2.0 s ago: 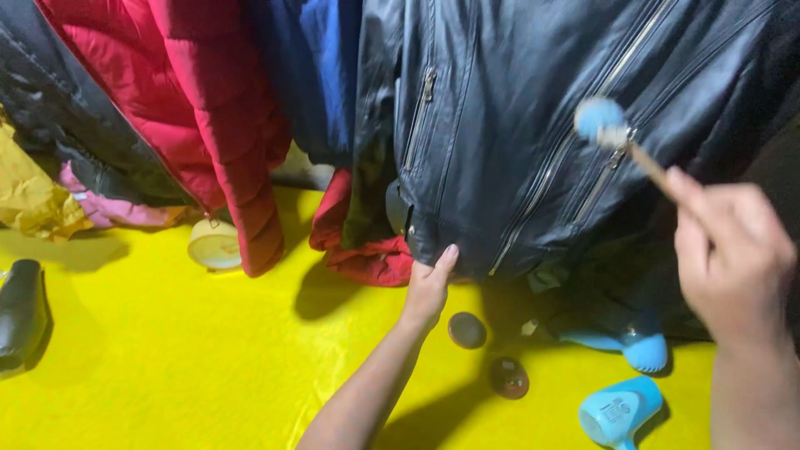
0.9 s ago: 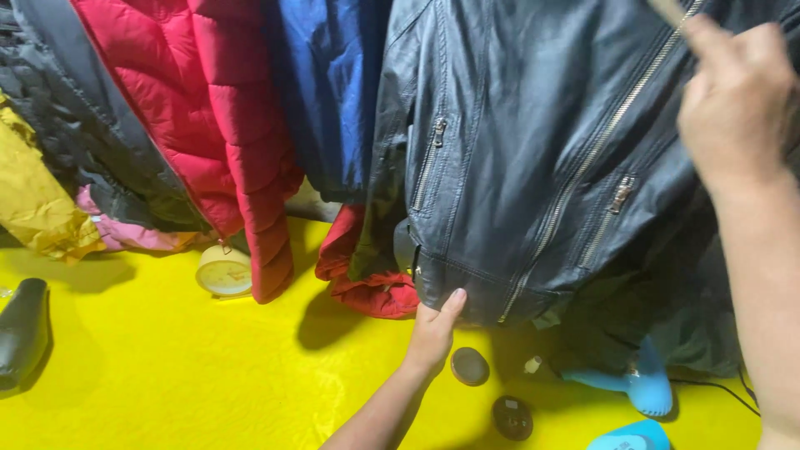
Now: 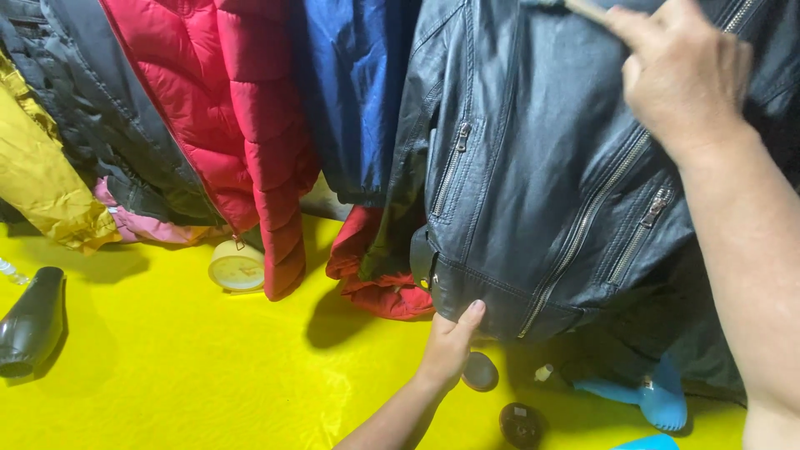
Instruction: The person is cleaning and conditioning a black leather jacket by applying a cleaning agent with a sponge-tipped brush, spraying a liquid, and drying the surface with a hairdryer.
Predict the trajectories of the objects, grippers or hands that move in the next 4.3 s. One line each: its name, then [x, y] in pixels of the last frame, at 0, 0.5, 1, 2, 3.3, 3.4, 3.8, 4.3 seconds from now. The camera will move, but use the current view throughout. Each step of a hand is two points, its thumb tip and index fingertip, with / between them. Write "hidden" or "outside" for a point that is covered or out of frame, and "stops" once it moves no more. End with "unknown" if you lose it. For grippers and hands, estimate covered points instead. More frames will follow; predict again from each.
blue sponge-tipped wooden brush: [588, 11] [588, 42] [589, 72] [675, 37] [751, 69] [693, 102] [682, 286] [535, 403]
left hand: [479, 301]/[488, 288] [483, 303]/[490, 286] [484, 301]/[494, 289] [482, 304]/[490, 288] [485, 303]/[492, 286] [484, 301]/[491, 288] [476, 293]/[472, 269] [469, 295]/[468, 275]
right hand: [645, 56]/[606, 8] [703, 50]/outside [647, 99]/[614, 72] [731, 98]/[695, 45] [797, 120]/[776, 75] [756, 158]/[724, 105] [717, 340]/[709, 298] outside/[541, 435]

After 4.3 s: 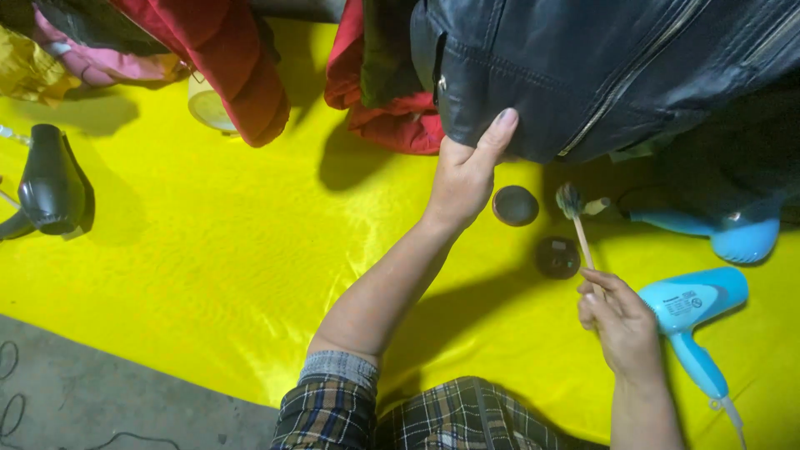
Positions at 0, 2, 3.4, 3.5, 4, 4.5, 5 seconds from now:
left hand: [509, 117]/[512, 84] [496, 129]/[513, 96] [478, 136]/[501, 105] [477, 136]/[500, 106] [473, 131]/[501, 105] [473, 131]/[501, 102] [478, 125]/[502, 101]
right hand: [588, 295]/[583, 274] outside unknown

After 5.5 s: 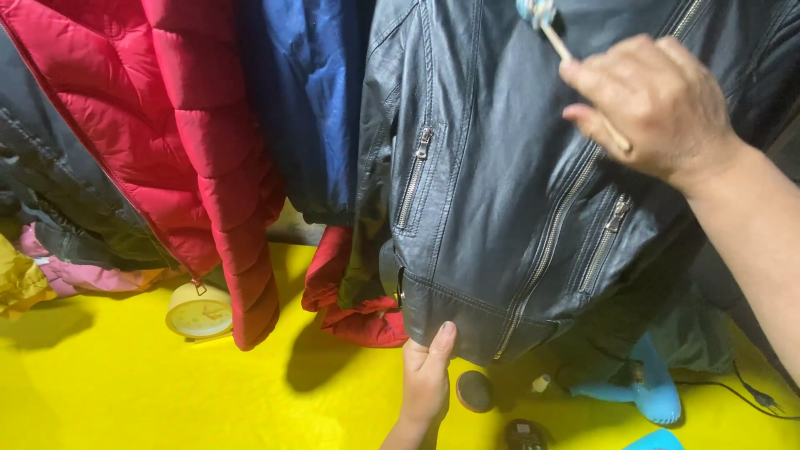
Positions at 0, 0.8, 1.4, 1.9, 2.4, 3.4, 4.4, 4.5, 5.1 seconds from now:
blue sponge-tipped wooden brush: [562, 54] [570, 85] [516, 127] [572, 75] [611, 71] [675, 294] [519, 415] [520, 411] [626, 394]
left hand: [449, 323]/[461, 308] [447, 322]/[458, 303] [449, 325]/[460, 310] [448, 328]/[457, 309] [448, 328]/[459, 308] [439, 318]/[443, 296] [446, 325]/[444, 303] [446, 322]/[450, 302] [442, 314]/[452, 299]
right hand: [565, 101]/[572, 61] [521, 73]/[528, 33] [524, 181]/[525, 138] [574, 134]/[572, 92] [605, 142]/[609, 87] [670, 297]/[668, 278] [540, 419]/[528, 428] [542, 416]/[528, 424] outside/[678, 423]

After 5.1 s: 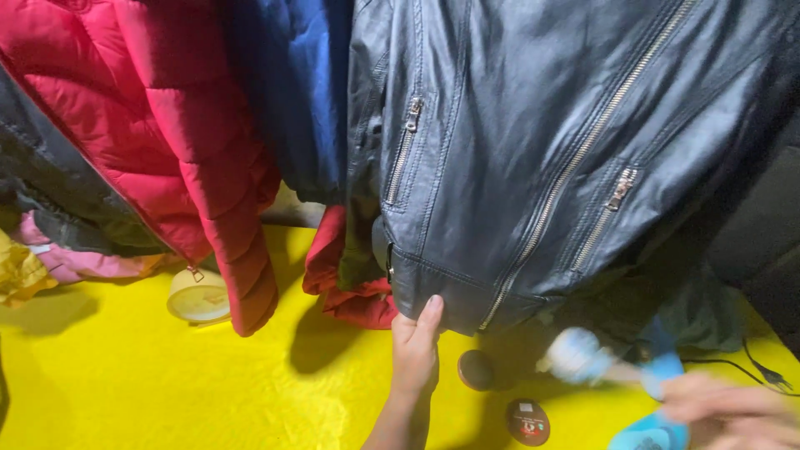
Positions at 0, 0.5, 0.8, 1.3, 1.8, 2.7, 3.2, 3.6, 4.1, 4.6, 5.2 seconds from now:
blue sponge-tipped wooden brush: [631, 375] [672, 113] [678, 84] [661, 92] outside [614, 40] [637, 67] outside outside [615, 3] [562, 107]
right hand: [725, 435]/[685, 405] [703, 145]/[681, 131] [651, 159]/[666, 116] [662, 143]/[667, 108] [708, 74]/[734, 16] [601, 89]/[617, 44] [578, 38]/outside [542, 51]/[557, 0] [548, 70]/[553, 26] [588, 80]/[599, 32] [578, 164]/[572, 121]

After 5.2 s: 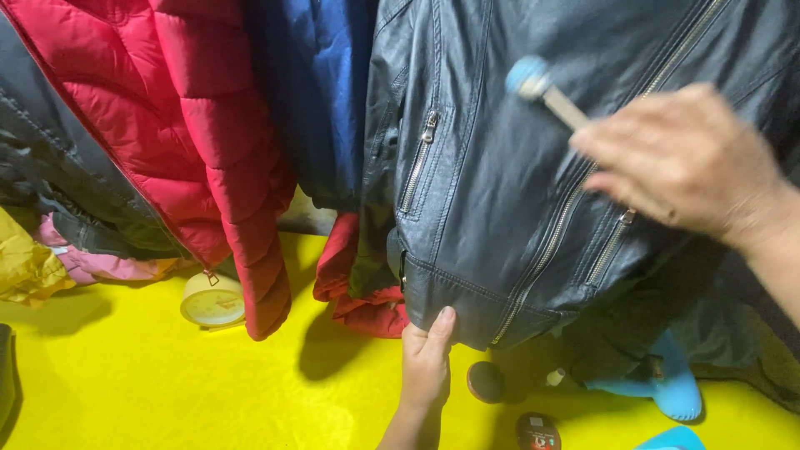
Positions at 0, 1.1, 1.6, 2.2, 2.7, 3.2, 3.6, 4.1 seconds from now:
blue sponge-tipped wooden brush: [574, 119] [647, 144] [771, 33] [676, 87] [572, 54] [536, 122] [582, 92] [640, 437]
right hand: [588, 174]/[583, 132] [659, 201]/[653, 156] [731, 112]/[747, 51] [652, 179]/[667, 115] [573, 123]/[575, 74] [550, 183]/[540, 137] [586, 165]/[584, 117] outside/[629, 445]

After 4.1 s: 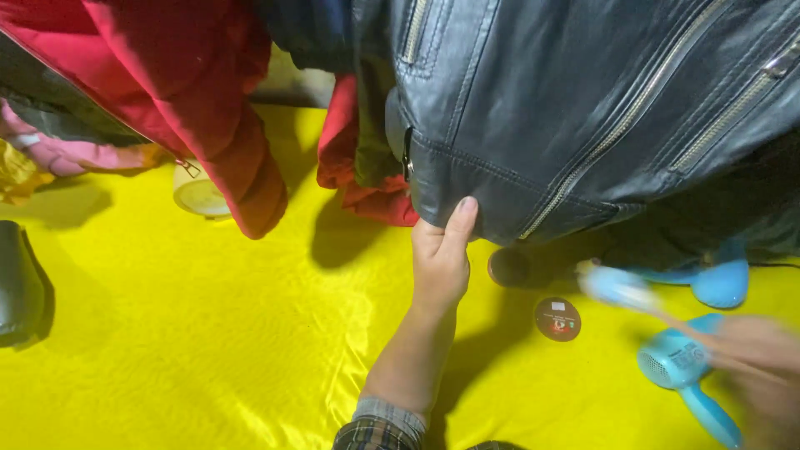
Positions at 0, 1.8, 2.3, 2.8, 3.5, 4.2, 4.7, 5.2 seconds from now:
blue sponge-tipped wooden brush: [681, 328] hidden outside outside outside outside outside outside

